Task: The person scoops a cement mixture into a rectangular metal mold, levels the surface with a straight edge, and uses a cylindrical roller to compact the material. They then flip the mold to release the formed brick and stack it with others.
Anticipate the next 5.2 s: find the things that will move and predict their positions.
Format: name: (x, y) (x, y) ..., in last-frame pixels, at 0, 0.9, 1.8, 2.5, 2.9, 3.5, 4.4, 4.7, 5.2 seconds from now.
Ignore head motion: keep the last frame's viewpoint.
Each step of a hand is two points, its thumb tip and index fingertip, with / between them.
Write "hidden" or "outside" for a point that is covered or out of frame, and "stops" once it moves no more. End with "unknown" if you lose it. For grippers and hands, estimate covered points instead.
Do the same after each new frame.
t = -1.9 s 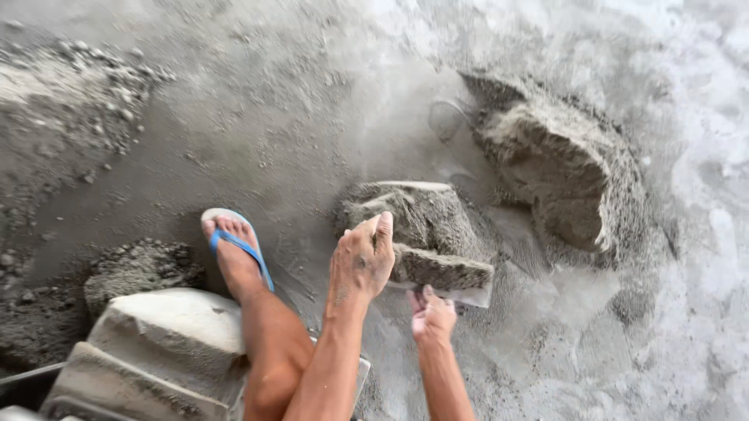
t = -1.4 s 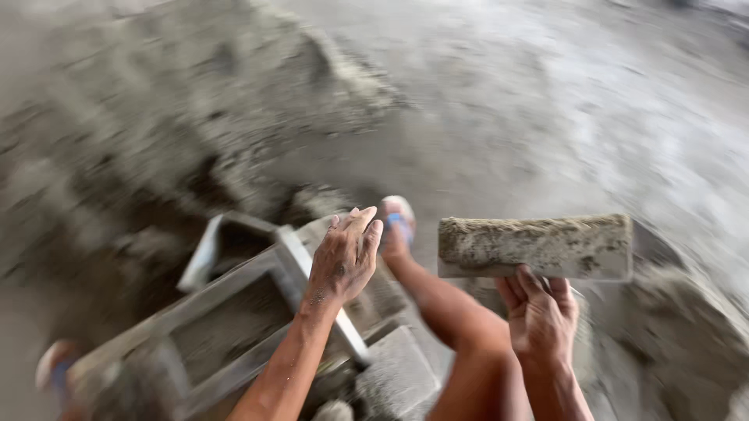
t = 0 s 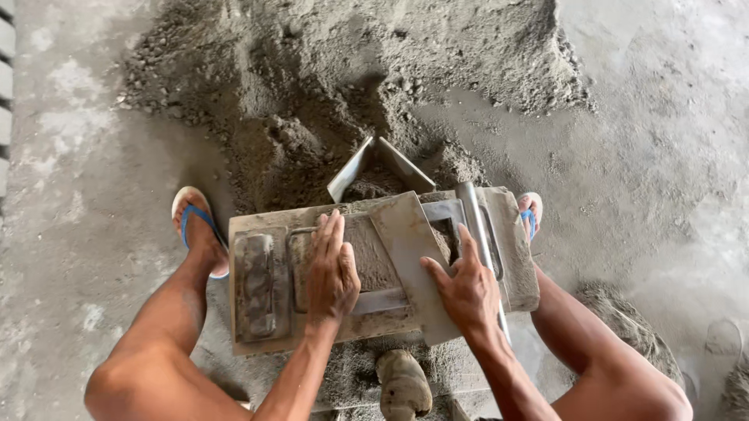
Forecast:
flat rectangular metal scraper: (415, 267) (451, 203) (411, 264) (445, 218) (489, 232) (460, 245) (493, 236) (472, 241) (721, 292)
left hand: (346, 252)/(344, 223) (343, 239)/(340, 211) (336, 254)/(336, 224) (356, 245)/(352, 214) (348, 245)/(347, 216) (349, 256)/(348, 224) (420, 246)/(412, 250) (372, 208)/(358, 191) (670, 259)/(654, 260)
right hand: (425, 265)/(461, 235) (510, 247)/(507, 250) (418, 275)/(442, 246) (469, 215)/(466, 204) (498, 250)/(511, 244) (463, 260)/(480, 256) (502, 250)/(515, 263) (484, 247)/(495, 261) (720, 332)/(735, 296)

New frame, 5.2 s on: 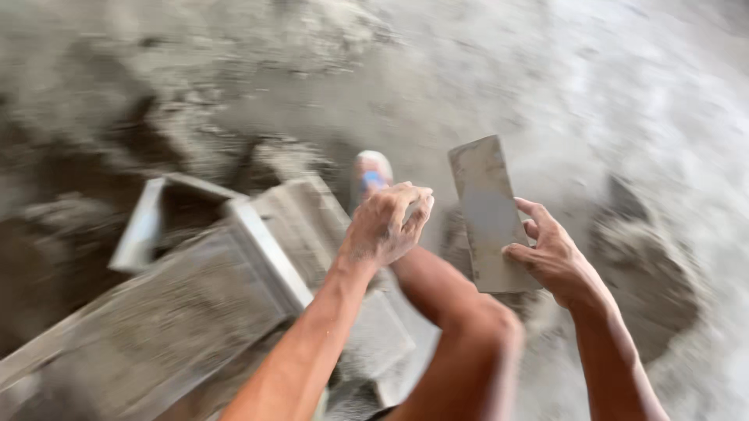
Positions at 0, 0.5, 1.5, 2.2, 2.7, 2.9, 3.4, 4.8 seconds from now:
flat rectangular metal scraper: (491, 216) (552, 243) hidden hidden (551, 284) stops
metal press plate with block handle: hidden hidden (54, 410) (209, 312) (212, 311) (204, 311) (190, 319) (197, 320)
cylindrical metal roller: (275, 257) (275, 257) (275, 257) (298, 284) (296, 285) (302, 299) (110, 355) (183, 400)
left hand: (433, 208)/(432, 209) (496, 224)/(485, 233) (41, 412)/outside (219, 344)/(184, 305) (227, 338)/(193, 299) (224, 335)/(195, 279) (198, 379)/(127, 320) (187, 399)/(120, 334)
right hand: (507, 255)/(517, 207) (566, 252)/(582, 231) (152, 356)/(146, 322) (317, 286)/(319, 296) (310, 279)/(318, 267) (319, 294)/(329, 267) (62, 410)/(107, 396) (154, 389)/(176, 394)

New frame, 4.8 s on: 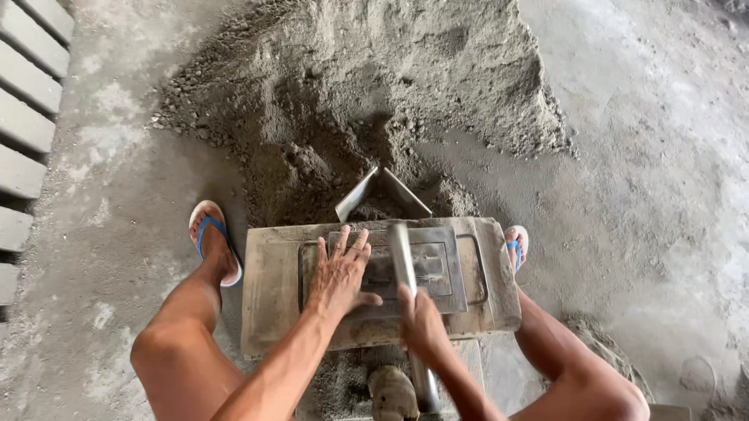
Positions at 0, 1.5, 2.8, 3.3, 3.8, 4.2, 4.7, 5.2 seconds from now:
rectangular metal brick mold with handles: (396, 272) (396, 272) (394, 274) (402, 344) (419, 413) (400, 382) (401, 367) (401, 367)
metal press plate with block handle: (392, 270) (387, 279) (396, 271) (402, 344) outside outside outside outside
cylindrical metal roller: (412, 310) (421, 306) (494, 270) stops
left hand: (386, 314)/(369, 250) (382, 316)/(367, 255) (317, 241)/(314, 256) (358, 265)/(341, 282) (329, 380)/(325, 403) (330, 377)/(330, 368) (424, 414)/(410, 406) outside/(440, 415)
right hand: (414, 292)/(408, 304) (417, 296)/(408, 309) (491, 271)/(500, 264) (500, 354)/(490, 352) (509, 366)/(498, 392) (472, 373)/(463, 382) outside/(494, 402) outside/(490, 415)

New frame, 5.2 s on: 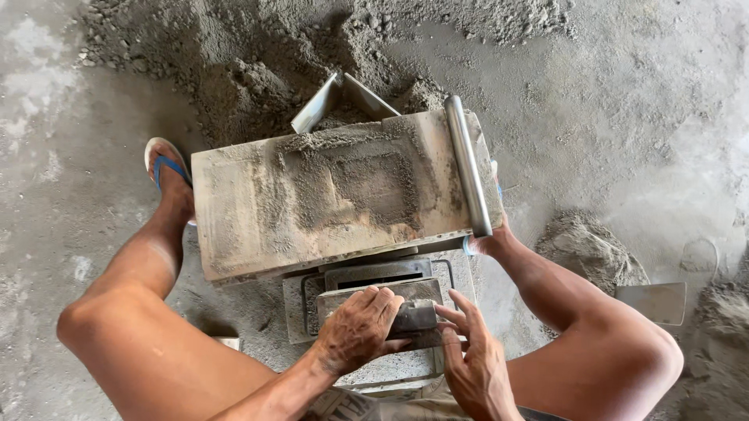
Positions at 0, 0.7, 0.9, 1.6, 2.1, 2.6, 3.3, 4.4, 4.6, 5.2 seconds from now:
metal press plate with block handle: (392, 318) (187, 191) (197, 192) (238, 192) stops
fresh gray cement brick: (380, 298) (380, 298) (380, 298) (380, 298) (383, 282) hidden hidden hidden hidden hidden
left hand: (413, 352)/(398, 306) (207, 183)/(178, 195) (215, 185)/(184, 192) (274, 269)/(311, 279) (288, 244)/(327, 257) unknown
right hand: (448, 336)/(448, 298) (254, 253)/(221, 241) (245, 158)/(232, 132) (492, 270)/(463, 262) (445, 239)/(408, 238) unknown

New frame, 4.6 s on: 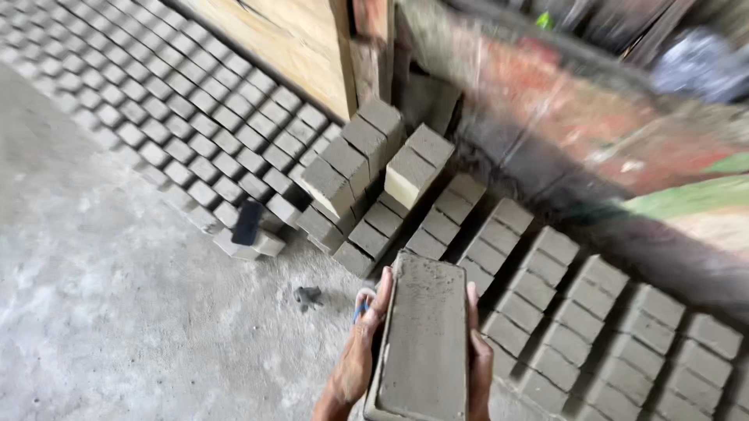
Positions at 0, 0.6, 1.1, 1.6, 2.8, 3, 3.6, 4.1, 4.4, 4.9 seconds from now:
fresh gray cement brick: (421, 339) (384, 198) (388, 183) (384, 163) (400, 315) hidden hidden hidden hidden hidden
left hand: (376, 322)/(393, 283) (371, 195)/(377, 199) (374, 183)/(377, 191) (368, 166)/(374, 179) outside outside outside outside outside outside
right hand: (470, 338)/(474, 299) (408, 212)/(404, 203) (410, 186)/(407, 184) (402, 182)/(399, 185) outside outside outside outside outside outside

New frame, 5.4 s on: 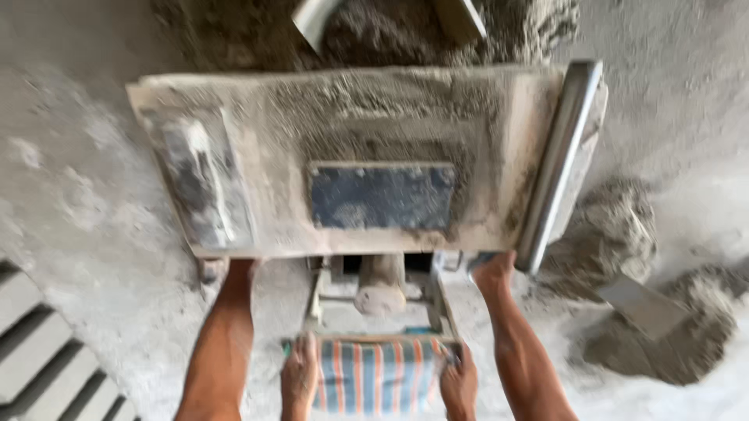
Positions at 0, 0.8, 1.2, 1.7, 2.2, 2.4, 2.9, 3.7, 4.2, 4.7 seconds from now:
rectangular metal brick mold with handles: (384, 264) (384, 264) (384, 264) (384, 264) (384, 238) (386, 293) (371, 229) (385, 180) hidden hidden
small metal scooping plate: (316, 21) (316, 21) (316, 21) (316, 21) (316, 21) (316, 21) (316, 21) (316, 21) outside outside
small metal scooping plate: (461, 20) (461, 20) (461, 20) (461, 20) (461, 20) (461, 20) (461, 20) (461, 20) outside outside
left hand: (308, 338)/(315, 348) (375, 293)/(381, 312) (332, 299)/(333, 266) (323, 307)/(330, 306) (307, 236)/(302, 235) (283, 282)/(286, 298) (203, 202)/(231, 215) (249, 4)/outside outside outside
right hand: (450, 359)/(447, 342) (444, 297)/(442, 257) (405, 300)/(398, 293) (427, 322)/(432, 324) (458, 249)/(460, 237) (482, 284)/(483, 293) (535, 223)/(508, 214) (542, 26)/(542, 12) outside outside

